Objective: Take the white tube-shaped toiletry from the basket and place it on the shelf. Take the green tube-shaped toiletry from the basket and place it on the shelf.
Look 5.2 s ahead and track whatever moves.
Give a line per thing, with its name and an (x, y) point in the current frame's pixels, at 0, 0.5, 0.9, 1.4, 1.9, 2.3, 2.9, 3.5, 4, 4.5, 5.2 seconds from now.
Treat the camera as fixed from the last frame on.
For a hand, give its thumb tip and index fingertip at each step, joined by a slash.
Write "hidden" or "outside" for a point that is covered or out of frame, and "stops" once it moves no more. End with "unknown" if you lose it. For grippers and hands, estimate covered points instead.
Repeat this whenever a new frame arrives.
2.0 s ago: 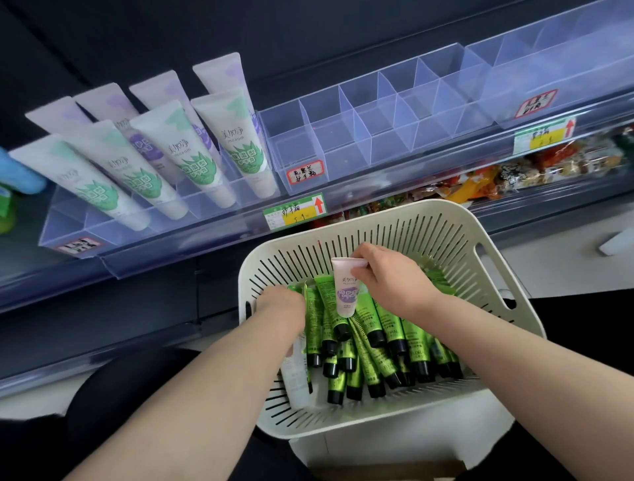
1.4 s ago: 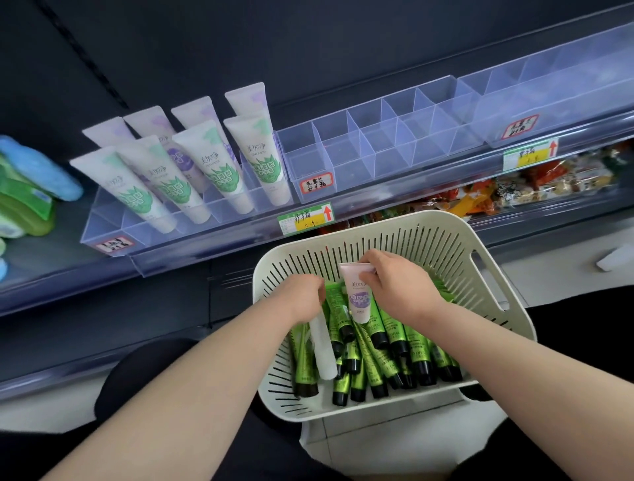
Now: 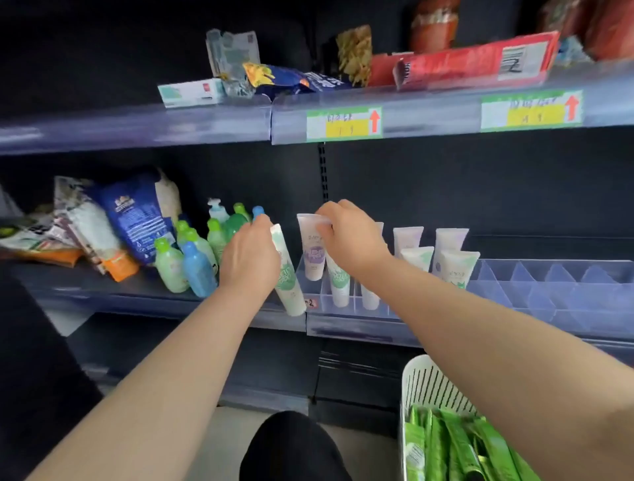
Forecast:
white tube with green label: (286, 273) (294, 256) (303, 262) (312, 274) (301, 265) stops
left hand: (254, 241)/(265, 235) (264, 229)/(272, 221) (284, 235)/(292, 232) (297, 243)/(309, 227) (342, 243)/(364, 221) (444, 273)/(478, 250) (533, 297)/(555, 286) (522, 333)/(537, 302) (519, 336)/(535, 298) (518, 409)/(527, 409) (497, 434)/(503, 425)
right hand: (323, 219)/(319, 217) (318, 221)/(316, 224) (331, 227)/(320, 228) (335, 225)/(324, 212) (394, 256)/(377, 242) (531, 314)/(505, 292) (614, 329)/(595, 306) (613, 351)/(598, 309) (600, 355)/(587, 307) (598, 423)/(570, 414) (571, 473)/(564, 455)

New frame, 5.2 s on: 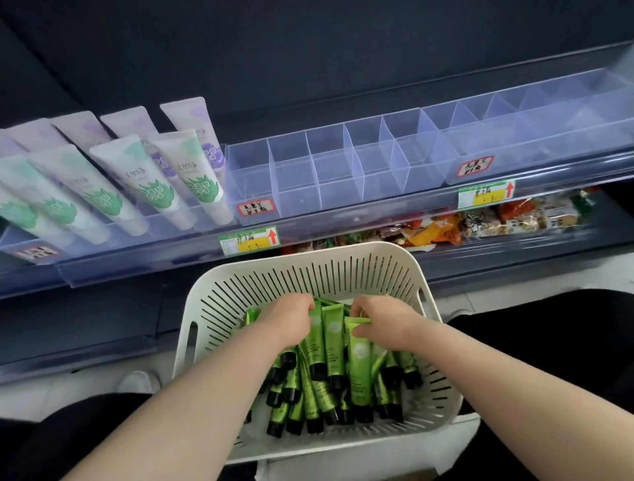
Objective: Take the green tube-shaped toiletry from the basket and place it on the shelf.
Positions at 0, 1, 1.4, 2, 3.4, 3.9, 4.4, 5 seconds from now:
green tube with black cap: (334, 344) (336, 308) (376, 126) (409, 83) (399, 86) stops
green tube with black cap: (360, 367) (386, 278) (453, 132) (455, 64) (429, 90) stops
green tube with black cap: (315, 342) (315, 342) (315, 342) (315, 342) (315, 342) (315, 342) (315, 342) (330, 333)
left hand: (303, 316)/(313, 304) (336, 270)/(336, 261) (333, 87)/(339, 79) (401, 40)/(417, 33) (369, 145)/(383, 133) (273, 291)/(282, 281) (274, 325)/(273, 315) (292, 330)/(282, 317)
right hand: (351, 330)/(352, 315) (386, 247)/(381, 232) (480, 80)/(465, 68) (485, 5)/outside (399, 161)/(389, 148) (343, 295)/(327, 286) (300, 329)/(307, 297) (317, 303)/(327, 306)

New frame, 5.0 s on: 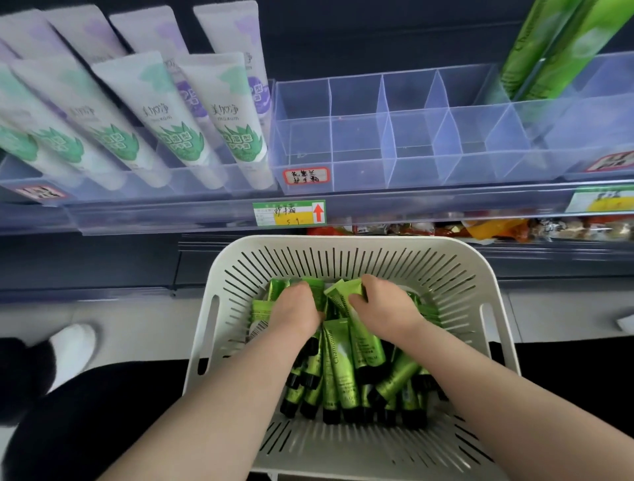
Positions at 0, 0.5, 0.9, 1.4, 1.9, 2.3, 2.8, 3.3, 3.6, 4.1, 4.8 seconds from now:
green tube with black cap: (313, 312) (315, 314) (317, 308) (465, 81) outside (491, 34) (480, 34) stops
green tube with black cap: (363, 327) (373, 326) (385, 316) (582, 158) outside outside (533, 11) (507, 49) (522, 54) stops
left hand: (319, 313)/(308, 296) (305, 335)/(302, 298) (330, 295)/(305, 264) (441, 55)/(441, 22) outside (469, 0)/outside (432, 13)/outside (425, 33)/(451, 1) (424, 56)/(449, 42) (368, 249)/(391, 251) (333, 321)/(337, 304)
right hand: (352, 291)/(365, 298) (368, 294)/(369, 278) (380, 284)/(374, 265) (601, 101)/(603, 59) outside outside outside (549, 6)/outside (546, 34)/outside (430, 287)/(409, 261) (406, 353)/(408, 314)

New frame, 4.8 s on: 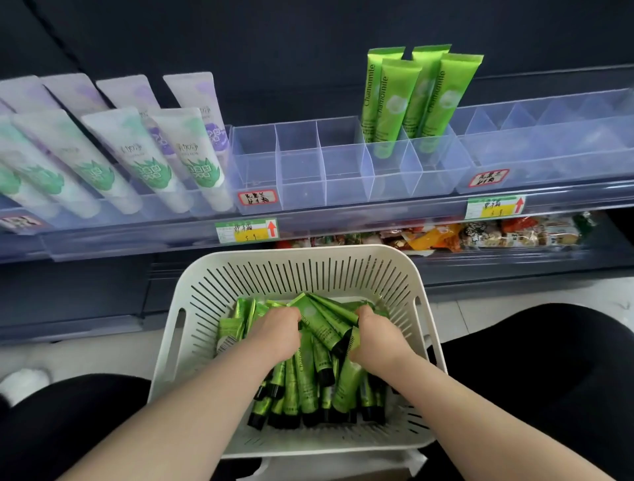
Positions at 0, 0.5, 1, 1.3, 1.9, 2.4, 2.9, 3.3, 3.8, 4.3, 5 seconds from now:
green tube with black cap: (306, 375) (309, 379) (317, 329) (331, 201) (348, 77) (335, 91) (325, 89) stops
green tube with black cap: (349, 377) (359, 344) (363, 307) (389, 240) (403, 126) (379, 106) (346, 106) (347, 117) (348, 119) (351, 111) (351, 111)
left hand: (295, 330)/(298, 314) (303, 343)/(301, 337) (301, 285)/(308, 284) (279, 164)/(297, 160) (319, 34)/(335, 35) (306, 45)/(318, 28) (294, 102)/(317, 94) (296, 112)/(321, 98) (301, 118)/(322, 111) (296, 236)/(315, 232) (282, 311)/(296, 300)
right hand: (359, 349)/(360, 316) (357, 323)/(353, 305) (371, 285)/(366, 268) (405, 213)/(394, 198) (439, 64)/(424, 45) (404, 36)/(388, 24) (349, 57)/(337, 45) (350, 74)/(338, 62) (359, 75)/(343, 59) (349, 234)/(336, 226) (354, 319)/(343, 298)

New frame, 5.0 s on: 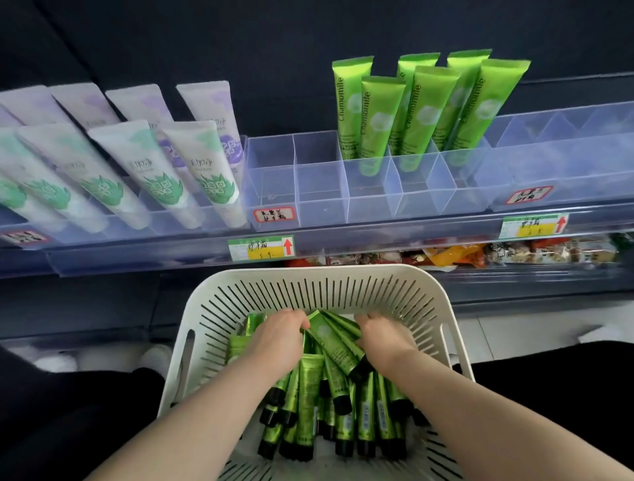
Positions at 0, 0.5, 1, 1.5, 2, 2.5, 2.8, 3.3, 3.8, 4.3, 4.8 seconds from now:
green tube with black cap: (335, 344) (335, 344) (345, 370) (332, 354) (334, 165) (317, 100) (310, 113) (299, 113) stops
green tube with black cap: (346, 326) (346, 326) (353, 334) (377, 329) (401, 200) (396, 131) (389, 134) (332, 90) (323, 134) (326, 128) (326, 128)
left hand: (296, 331)/(310, 319) (318, 327)/(306, 312) (322, 332)/(310, 314) (316, 312)/(320, 314) (290, 94)/(314, 90) (297, 43)/(312, 47) (295, 66)/(306, 68) (271, 95)/(292, 85) (259, 155)/(289, 128) (276, 191)/(307, 172) (264, 318)/(282, 304)
right hand: (373, 342)/(361, 318) (374, 348)/(368, 321) (355, 332)/(363, 329) (364, 310)/(378, 312) (414, 167)/(416, 138) (416, 86)/(408, 57) (404, 88)/(397, 61) (343, 35)/(332, 9) (334, 97)/(318, 71) (340, 127)/(325, 99) (340, 331)/(319, 318)

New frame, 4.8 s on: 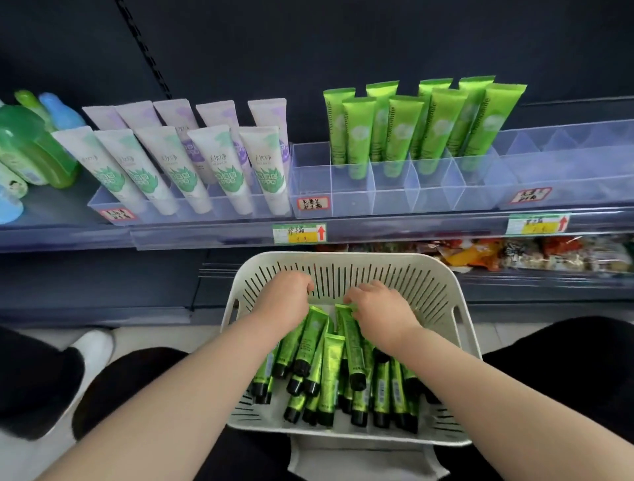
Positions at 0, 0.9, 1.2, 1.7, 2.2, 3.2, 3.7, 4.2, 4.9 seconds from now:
green tube with black cap: (309, 340) (309, 340) (311, 345) (325, 350) (332, 316) (317, 109) (306, 119) (292, 112) (292, 112)
green tube with black cap: (330, 378) (330, 369) (359, 337) (382, 320) (388, 298) (371, 130) (343, 113) (313, 123) (319, 136)
left hand: (298, 293)/(313, 284) (290, 312)/(303, 299) (308, 314)/(318, 308) (320, 326)/(326, 321) (325, 290)/(333, 289) (304, 69)/(310, 74) (282, 92)/(298, 95) (277, 84)/(293, 82) (301, 127)/(319, 123)
right hand: (362, 309)/(344, 297) (341, 343)/(339, 329) (365, 312)/(360, 301) (389, 301)/(379, 292) (388, 275)/(376, 268) (377, 85)/(365, 79) (351, 66)/(337, 61) (326, 89)/(309, 83) (353, 132)/(343, 121)

